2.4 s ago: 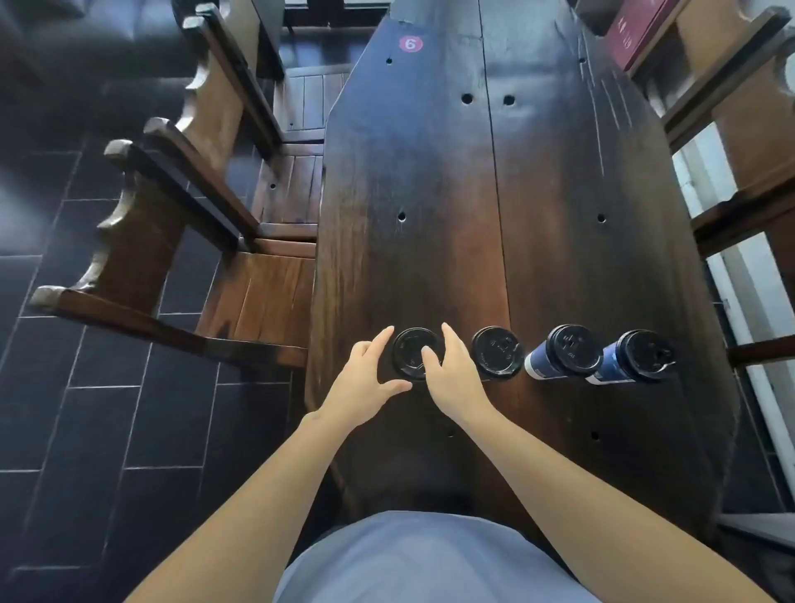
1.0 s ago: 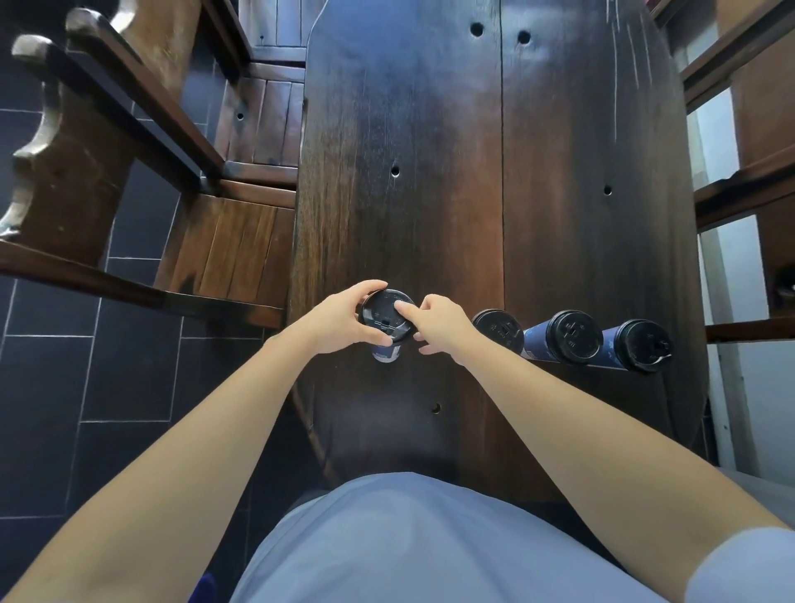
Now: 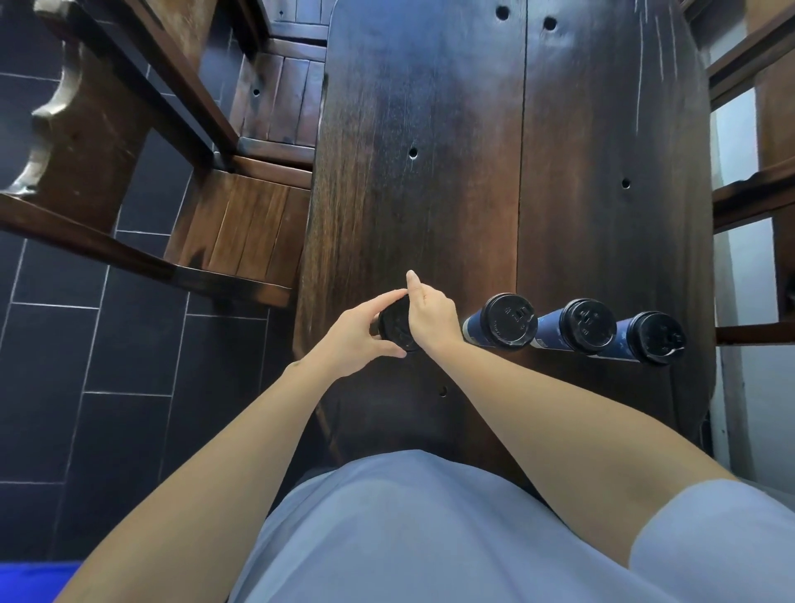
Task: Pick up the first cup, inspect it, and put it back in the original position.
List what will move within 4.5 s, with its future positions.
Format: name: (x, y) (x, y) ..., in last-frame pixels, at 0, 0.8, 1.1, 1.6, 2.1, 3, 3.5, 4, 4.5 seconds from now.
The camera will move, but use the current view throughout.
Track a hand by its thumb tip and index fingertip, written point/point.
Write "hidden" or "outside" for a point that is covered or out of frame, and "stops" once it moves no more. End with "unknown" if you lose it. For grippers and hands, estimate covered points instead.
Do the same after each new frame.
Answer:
blue paper cup with black lid: (402, 323) (406, 317) (407, 319) (411, 318) (417, 317) (393, 310) (401, 323) (440, 348) (461, 356)
left hand: (401, 351)/(402, 294) (406, 347)/(409, 290) (406, 343)/(409, 288) (405, 347)/(407, 290) (404, 345)/(406, 290) (390, 327)/(404, 268) (380, 327)/(393, 277) (386, 361)/(380, 309) (411, 372)/(406, 310)
right hand: (412, 273)/(402, 292) (429, 270)/(420, 293) (431, 271)/(423, 292) (426, 276)/(422, 292) (414, 345)/(434, 293) (397, 301)/(406, 267) (420, 354)/(424, 310) (482, 370)/(482, 318) (511, 374)/(501, 316)

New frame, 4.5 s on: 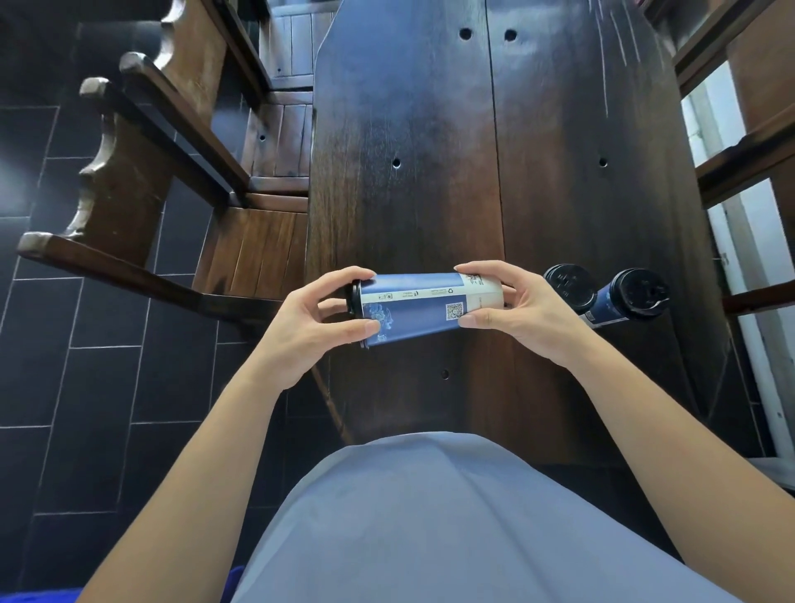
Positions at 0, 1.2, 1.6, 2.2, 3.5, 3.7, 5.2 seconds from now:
blue paper cup with black lid: (424, 306) (431, 281) (424, 284) (427, 280) (416, 270) (414, 273) (422, 269)
left hand: (376, 319)/(372, 272) (376, 308)/(370, 241) (372, 312)/(365, 242) (372, 318)/(366, 240) (369, 307)/(354, 231) (364, 307)/(353, 239) (375, 279)/(367, 233)
right hand: (468, 315)/(460, 271) (478, 302)/(483, 249) (478, 312)/(480, 254) (469, 311)/(477, 247) (462, 300)/(473, 236) (462, 303)/(471, 237) (476, 298)/(477, 240)

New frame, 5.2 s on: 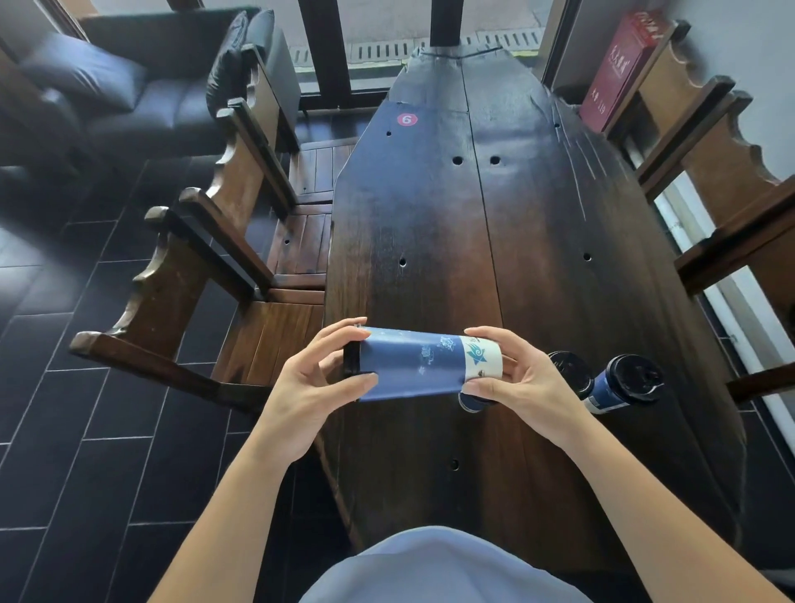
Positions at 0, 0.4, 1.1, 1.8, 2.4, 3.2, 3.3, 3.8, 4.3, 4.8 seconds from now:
blue paper cup with black lid: (420, 363) (426, 367) (424, 373) (421, 373) (409, 377) (402, 390) (397, 392) (399, 389) (391, 361) (394, 379)
left hand: (379, 375)/(373, 334) (378, 399)/(370, 333) (372, 398)/(365, 332) (367, 371)/(361, 313) (394, 327)/(389, 305) (409, 353)/(399, 318) (407, 353)/(397, 321) (401, 375)/(389, 340) (395, 382)/(381, 341) (393, 400)/(381, 360)
right hand: (470, 388)/(468, 335) (480, 391)/(476, 340) (472, 389)/(471, 352) (477, 398)/(453, 369) (417, 446)/(415, 388) (415, 366)/(417, 341) (409, 357)/(416, 340) (401, 368)/(409, 338) (395, 378)/(401, 336) (402, 392)/(404, 354)

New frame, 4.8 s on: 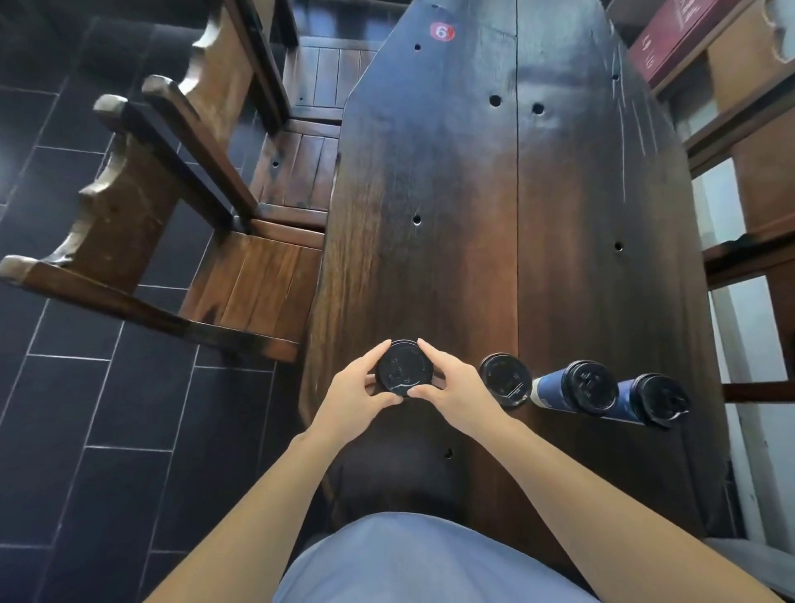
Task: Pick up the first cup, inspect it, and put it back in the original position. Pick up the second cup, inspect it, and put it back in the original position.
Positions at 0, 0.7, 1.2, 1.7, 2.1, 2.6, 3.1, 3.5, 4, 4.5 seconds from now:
blue paper cup with black lid: (503, 380) (503, 380) (507, 382) (501, 378) (498, 381) (498, 380) (506, 381) (518, 364) (540, 423) (573, 524)
left hand: (400, 394)/(390, 344) (415, 394)/(391, 315) (499, 407)/(486, 350) (501, 406)/(494, 353) (500, 406)/(492, 355) (501, 407)/(492, 356) (495, 409)/(490, 353) (510, 384)/(500, 332) (547, 391)/(525, 352) (563, 511)/(607, 435)
right hand: (413, 388)/(419, 342) (436, 380)/(454, 330) (521, 366)/(521, 352) (505, 338)/(495, 341) (506, 337)/(496, 351) (506, 337)/(498, 353) (502, 412)/(511, 356) (515, 388)/(521, 335) (552, 395)/(535, 355) (589, 457)/(534, 404)

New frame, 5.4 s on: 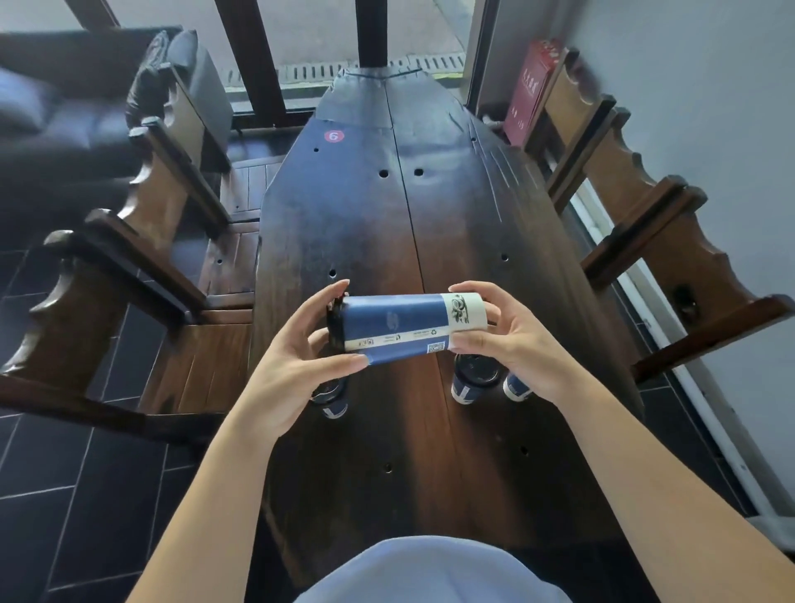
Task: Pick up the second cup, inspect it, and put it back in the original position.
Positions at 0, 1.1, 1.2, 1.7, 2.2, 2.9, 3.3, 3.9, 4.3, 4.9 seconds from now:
blue paper cup with black lid: (406, 324) (403, 337) (403, 339) (406, 350) (422, 356) (426, 348) (421, 347) (417, 350) (416, 346) (420, 351)
left hand: (364, 364)/(348, 289) (362, 370)/(348, 302) (360, 365)/(346, 304) (364, 393)/(344, 320) (380, 406)/(369, 331) (387, 395)/(371, 321) (378, 379)/(366, 317) (376, 398)/(362, 320) (373, 386)/(355, 312) (375, 389)/(362, 322)
right hand: (453, 343)/(452, 296) (451, 348)/(442, 299) (445, 358)/(439, 302) (449, 377)/(437, 312) (462, 382)/(455, 316) (468, 373)/(464, 308) (469, 372)/(459, 312) (467, 375)/(456, 307) (466, 369)/(459, 298) (474, 368)/(466, 312)

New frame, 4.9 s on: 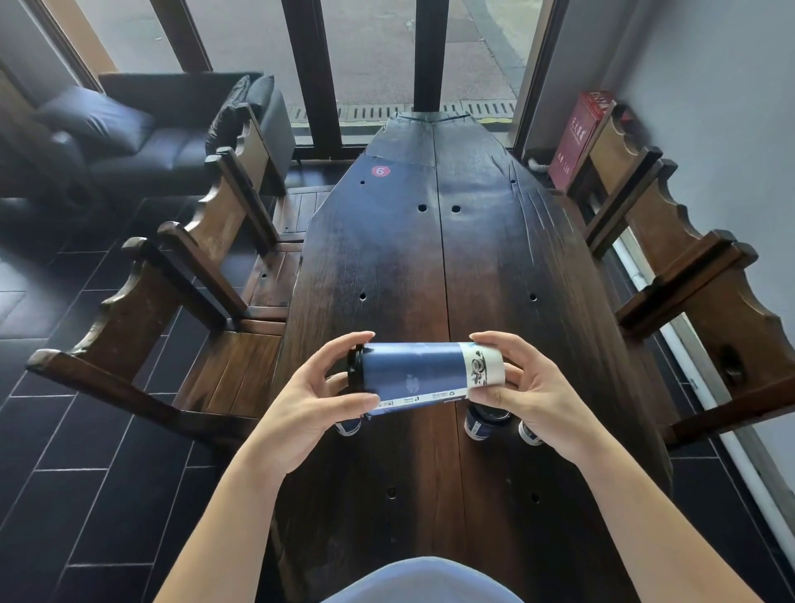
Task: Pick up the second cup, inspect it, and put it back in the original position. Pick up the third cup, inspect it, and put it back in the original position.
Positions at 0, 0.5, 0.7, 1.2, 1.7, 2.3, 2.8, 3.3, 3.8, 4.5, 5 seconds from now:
blue paper cup with black lid: (424, 373) (427, 368) (422, 370) (421, 373) (418, 374) (421, 401) (411, 386) (406, 386) stops
blue paper cup with black lid: (484, 419) (484, 419) (484, 419) (484, 419) (484, 419) (484, 419) (484, 419) (484, 419) (484, 419) (490, 397) (472, 386)
left hand: (375, 402)/(373, 340) (377, 400)/(374, 334) (376, 389)/(371, 333) (393, 327)/(386, 311) (406, 332)/(398, 315) (422, 415)/(408, 369) (407, 408)/(399, 366) (399, 409)/(388, 369) (401, 413)/(383, 361) (487, 431)/(475, 381) (472, 414)/(462, 374)
right hand: (473, 396)/(472, 342) (474, 391)/(474, 339) (479, 374)/(471, 340) (428, 442)/(427, 376) (419, 402)/(423, 360) (423, 410)/(427, 368) (407, 404)/(417, 366) (401, 408)/(410, 371) (403, 410)/(422, 364) (494, 425)/(500, 373) (472, 411)/(476, 366)

